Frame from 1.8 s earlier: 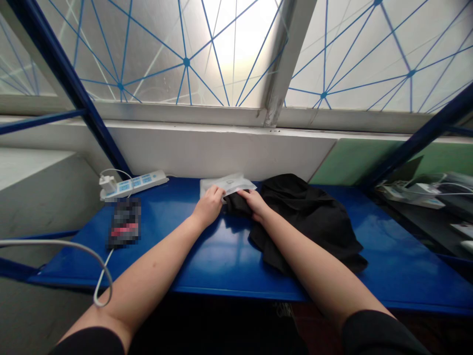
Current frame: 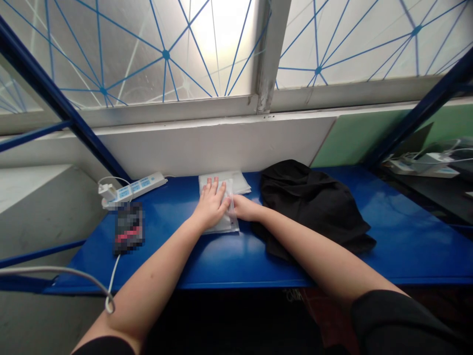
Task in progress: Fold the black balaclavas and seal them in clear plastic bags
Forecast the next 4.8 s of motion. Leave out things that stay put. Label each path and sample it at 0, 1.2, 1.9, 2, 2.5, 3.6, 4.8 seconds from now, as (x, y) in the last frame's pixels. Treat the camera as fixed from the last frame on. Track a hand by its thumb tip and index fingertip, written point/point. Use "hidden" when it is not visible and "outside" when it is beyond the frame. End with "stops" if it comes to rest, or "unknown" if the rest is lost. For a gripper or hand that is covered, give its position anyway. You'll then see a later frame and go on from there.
frosted plastic zip bag: (220, 212) (220, 216) (219, 216) (218, 216) (217, 216) (218, 216) (196, 229)
black balaclava: (307, 207) (307, 207) (307, 207) (307, 207) (307, 207) (307, 207) (275, 219)
left hand: (229, 199)/(225, 184) (226, 203)/(229, 192) (226, 202)/(229, 192) (225, 202)/(229, 193) (225, 203)/(228, 192) (223, 201)/(206, 190) (224, 192)/(223, 187)
right hand: (226, 214)/(219, 209) (229, 196)/(230, 192) (230, 198)/(230, 197) (230, 199)/(230, 200) (231, 212)/(232, 219) (233, 221)/(235, 215) (256, 163)/(255, 172)

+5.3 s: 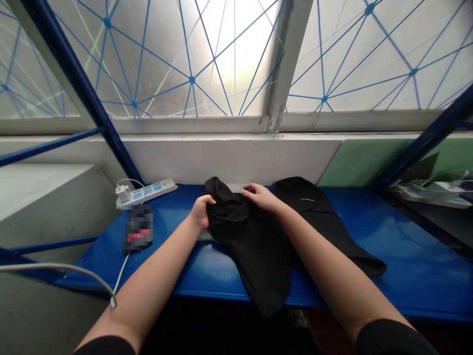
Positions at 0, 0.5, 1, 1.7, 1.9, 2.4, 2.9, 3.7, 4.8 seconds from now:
frosted plastic zip bag: (206, 236) (206, 236) (213, 229) (214, 218) (215, 218) (182, 204) (178, 208) (186, 201) (169, 172)
black balaclava: (251, 240) (243, 235) (251, 230) (257, 229) (261, 228) (241, 212) (238, 217) stops
left hand: (217, 202)/(230, 198) (207, 191)/(210, 185) (217, 207)/(211, 209) (218, 201)/(215, 201) (219, 202)/(218, 198) (180, 190)/(175, 180) (222, 195)/(217, 183) (203, 203)/(199, 189) (186, 189)/(177, 176)
right hand: (241, 192)/(242, 189) (247, 187)/(244, 187) (256, 196)/(263, 198) (265, 191)/(263, 189) (277, 191)/(269, 184) (257, 185)/(254, 181) (254, 188)/(259, 192) (254, 190)/(254, 190) (253, 191)/(252, 191)

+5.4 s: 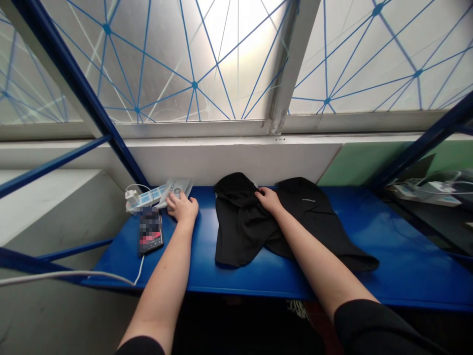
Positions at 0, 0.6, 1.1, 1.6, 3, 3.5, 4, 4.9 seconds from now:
left hand: (191, 198)/(184, 192) (180, 197)/(181, 191) (207, 199)/(209, 196) (184, 194)/(173, 190) (190, 193)/(185, 188) (206, 196)/(203, 186) (205, 194)/(200, 187) (217, 194)/(217, 194)

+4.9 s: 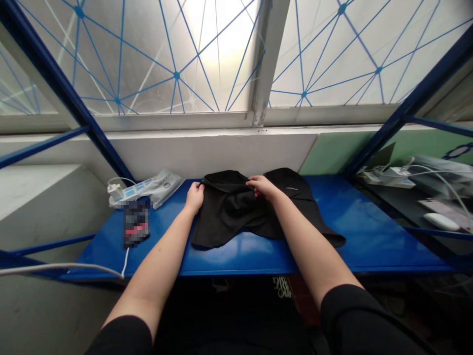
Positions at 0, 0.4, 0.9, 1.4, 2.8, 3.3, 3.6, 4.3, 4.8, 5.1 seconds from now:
black balaclava: (228, 208) (228, 209) (228, 207) (229, 208) (224, 218) (226, 220) (225, 221) (226, 220) (231, 216) (233, 221)
left hand: (203, 185)/(203, 186) (210, 195)/(205, 182) (255, 228)/(251, 224) (258, 240)/(261, 227) (221, 172)/(221, 175) (217, 163)/(218, 165) (216, 165)/(214, 164) (213, 194)/(209, 195) (212, 185)/(213, 183) (220, 190)/(221, 190)
right hand: (246, 184)/(247, 184) (250, 187)/(251, 184) (247, 185)/(245, 179) (245, 184)/(244, 178) (219, 212)/(216, 196) (219, 216)/(213, 203) (219, 215)/(213, 202) (222, 203)/(232, 199) (231, 195)/(227, 185) (231, 192)/(226, 193)

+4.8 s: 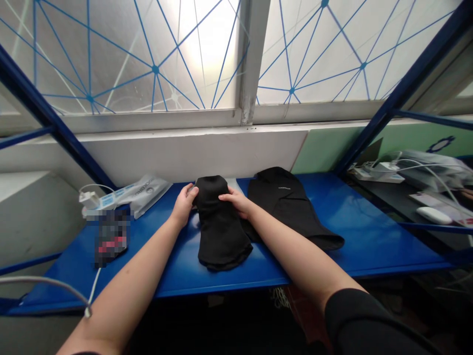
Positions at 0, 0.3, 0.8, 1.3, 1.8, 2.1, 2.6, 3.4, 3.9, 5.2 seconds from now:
black balaclava: (220, 223) (223, 228) (221, 214) (221, 224) (217, 223) (217, 220) (213, 212) (211, 207) (212, 207) (224, 194)
frosted plastic zip bag: (231, 184) (231, 184) (231, 184) (231, 184) (231, 184) (231, 184) (231, 184) (231, 184) (231, 184) (201, 192)
left hand: (199, 189)/(200, 186) (207, 194)/(209, 194) (212, 204)/(212, 192) (212, 205)/(212, 193) (205, 201)/(203, 200) (201, 192)/(208, 190) (208, 195)/(206, 188) (199, 201)/(204, 195) (205, 198)/(203, 195) (204, 196)/(206, 193)
right hand: (219, 199)/(215, 188) (219, 196)/(214, 197) (221, 198)/(218, 190) (220, 201)/(216, 189) (223, 204)/(224, 199) (225, 203)/(227, 200) (216, 205)/(213, 198) (223, 205)/(223, 200) (219, 204)/(219, 207) (225, 191)/(223, 185)

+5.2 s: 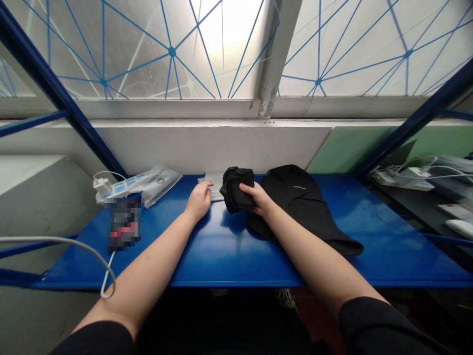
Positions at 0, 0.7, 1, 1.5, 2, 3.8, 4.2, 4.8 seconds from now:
black balaclava: (237, 189) (232, 202) (234, 205) (237, 194) (237, 199) hidden hidden hidden
frosted plastic zip bag: (217, 186) (224, 182) (225, 179) (219, 175) (222, 183) (235, 182) (230, 197) (222, 202)
left hand: (216, 190)/(217, 187) (215, 194)/(219, 195) (213, 189)/(215, 192) (218, 193)/(223, 189) (224, 197)/(232, 192) (236, 204)/(238, 204) (235, 203)/(234, 195) (229, 200)/(227, 183)
right hand: (239, 186)/(236, 181) (233, 199)/(227, 193) (234, 203)/(226, 197) (236, 188)/(229, 189) (234, 185)/(234, 184) (236, 181)/(233, 176) (228, 188)/(222, 189) (225, 196)/(223, 197)

